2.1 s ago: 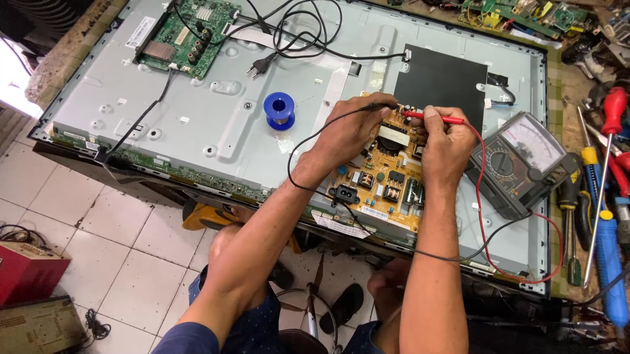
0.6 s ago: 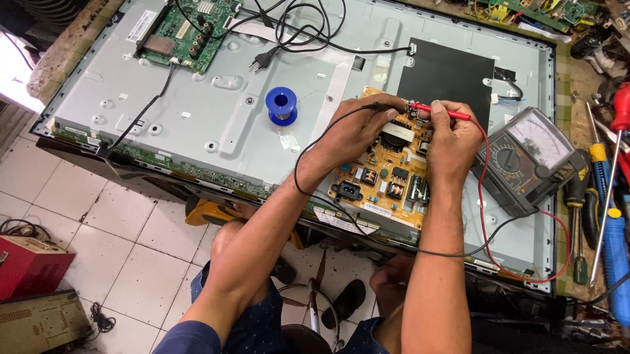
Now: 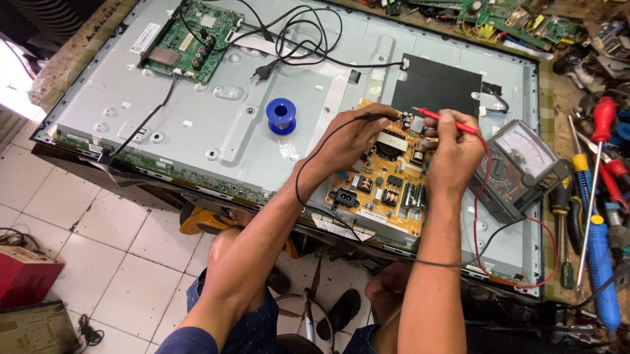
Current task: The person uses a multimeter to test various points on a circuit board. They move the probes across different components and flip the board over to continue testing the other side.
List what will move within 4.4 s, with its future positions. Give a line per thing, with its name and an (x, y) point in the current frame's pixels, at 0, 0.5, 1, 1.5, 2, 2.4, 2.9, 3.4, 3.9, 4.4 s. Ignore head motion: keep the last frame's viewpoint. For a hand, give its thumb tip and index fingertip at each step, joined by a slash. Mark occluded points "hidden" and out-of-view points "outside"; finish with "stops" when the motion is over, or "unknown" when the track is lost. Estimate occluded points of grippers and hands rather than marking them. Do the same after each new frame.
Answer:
red multimeter probe: (447, 121) (462, 148) (438, 159) (445, 164) (422, 166) (415, 168) stops
black multimeter probe: (376, 116) (333, 109) (328, 152) (339, 161) (340, 167) (345, 169) (350, 169) stops
left hand: (385, 117)/(400, 111) (346, 114)/(360, 104) (342, 157)/(347, 144) (349, 164)/(355, 155) (355, 166)/(365, 161) (358, 169)/(367, 162) (361, 170)/(369, 164) stops
right hand: (445, 113)/(441, 113) (454, 136)/(450, 136) (431, 147)/(425, 155) (435, 152)/(429, 159) (411, 152)/(404, 163) (402, 156)/(396, 167) stops

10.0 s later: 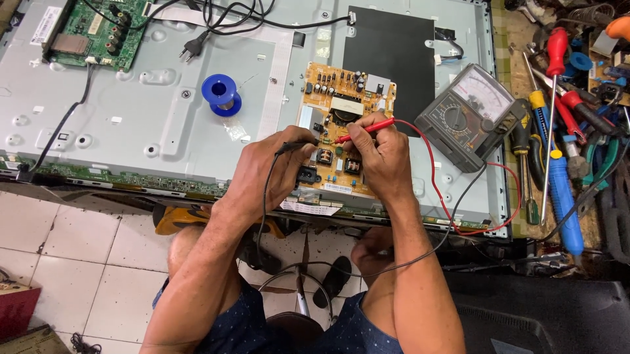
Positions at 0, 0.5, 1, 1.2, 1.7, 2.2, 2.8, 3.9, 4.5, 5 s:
black multimeter probe: (297, 145) (297, 146) (295, 145) (295, 145) (295, 152) (301, 171) (301, 167) (305, 166) (311, 162) (287, 148)
left hand: (310, 145)/(316, 140) (310, 147)/(315, 140) (306, 144)/(313, 140) (306, 144)/(311, 140) (307, 152)/(315, 143) (313, 166)/(324, 154) (316, 165)/(324, 150) (320, 162)/(327, 153) (323, 159)/(330, 152) (306, 145)/(316, 139)
right hand: (352, 123)/(350, 137) (349, 125)/(347, 136) (350, 123)/(348, 135) (348, 122)/(348, 135) (361, 113)/(356, 127) (355, 114)/(350, 127) (350, 115)/(344, 130) (339, 121)/(339, 130) (343, 119)/(340, 132) (354, 113)/(350, 128)

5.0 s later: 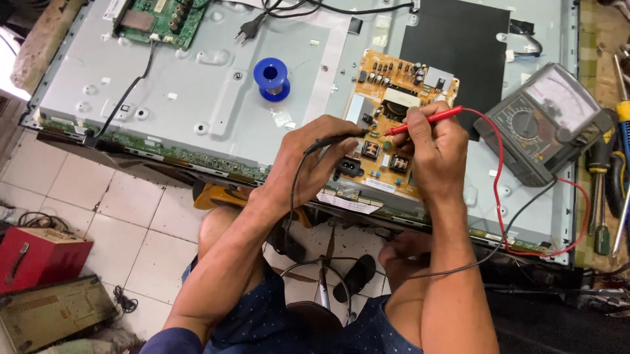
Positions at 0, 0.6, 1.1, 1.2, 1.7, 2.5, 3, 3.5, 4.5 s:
red multimeter probe: (425, 121) (418, 122) (418, 121) (419, 121) (425, 119) (421, 119) (422, 119) (471, 129) (585, 248)
black multimeter probe: (335, 140) (342, 141) (345, 142) (346, 141) (340, 138) (348, 139) (350, 140) (336, 138) (550, 251)
left hand: (355, 138)/(366, 132) (357, 139)/(367, 135) (359, 142)/(369, 137) (359, 142)/(368, 137) (357, 137)/(366, 132) (360, 139)/(368, 134) (364, 139)/(374, 137) (356, 143)/(356, 140) (436, 277)/(436, 272)
right hand: (410, 108)/(401, 124) (404, 109)/(399, 128) (404, 108)/(397, 126) (404, 108)/(396, 126) (415, 106)/(404, 122) (406, 106)/(401, 123) (410, 108)/(401, 126) (471, 120)/(450, 110) outside/(584, 227)

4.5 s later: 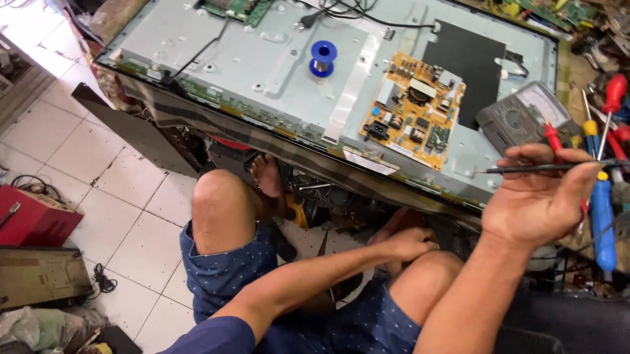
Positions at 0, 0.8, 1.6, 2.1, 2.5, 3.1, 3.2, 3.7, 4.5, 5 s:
red multimeter probe: (563, 162) (518, 117) (514, 104) (489, 114) (456, 121) stops
black multimeter probe: (539, 168) (502, 117) (497, 109) (377, 85) (388, 97) (390, 105) (391, 107) stops
left hand: (436, 246)/(435, 246) (440, 218)/(445, 226) (453, 132)/(455, 109) (403, 91)/(406, 85) (409, 101)/(410, 99) (409, 104)/(414, 101) stops
right hand: (592, 167)/(563, 152) (529, 110)/(506, 106) (510, 104)/(494, 97) (485, 101)/(467, 108) (450, 114)/(446, 120) (444, 113)/(440, 121) stops

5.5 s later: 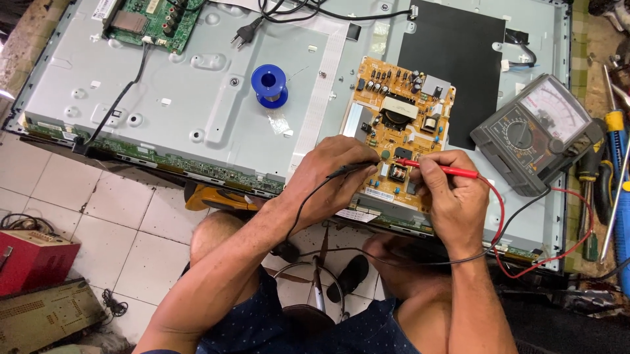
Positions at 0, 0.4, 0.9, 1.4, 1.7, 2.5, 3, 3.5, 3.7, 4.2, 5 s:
red multimeter probe: (437, 168) (438, 170) (434, 169) (459, 168) (462, 168) (438, 173) (434, 172) (467, 162) (466, 161) (471, 162) (453, 162)
black multimeter probe: (352, 168) (353, 168) (353, 168) (354, 163) (355, 162) (356, 164) (355, 165) (362, 160) (365, 158) (373, 160) (376, 147)
left hand: (373, 164)/(381, 158) (375, 163)/(380, 159) (376, 164)/(383, 157) (377, 160)/(385, 152) (379, 161)/(387, 152) (379, 161)/(385, 154) (380, 161)/(388, 156) (389, 152)/(397, 142) (392, 153)/(399, 142) (396, 155)/(403, 146) (396, 144)/(407, 137)
right hand: (425, 158)/(421, 163) (426, 159)/(422, 163) (422, 159)/(417, 164) (448, 154)/(442, 158) (454, 154)/(444, 161) (423, 165)/(421, 166) (421, 165)/(419, 163) (454, 149)/(450, 149) (453, 149)/(448, 149) (461, 147)/(453, 150) (434, 154)/(436, 152)

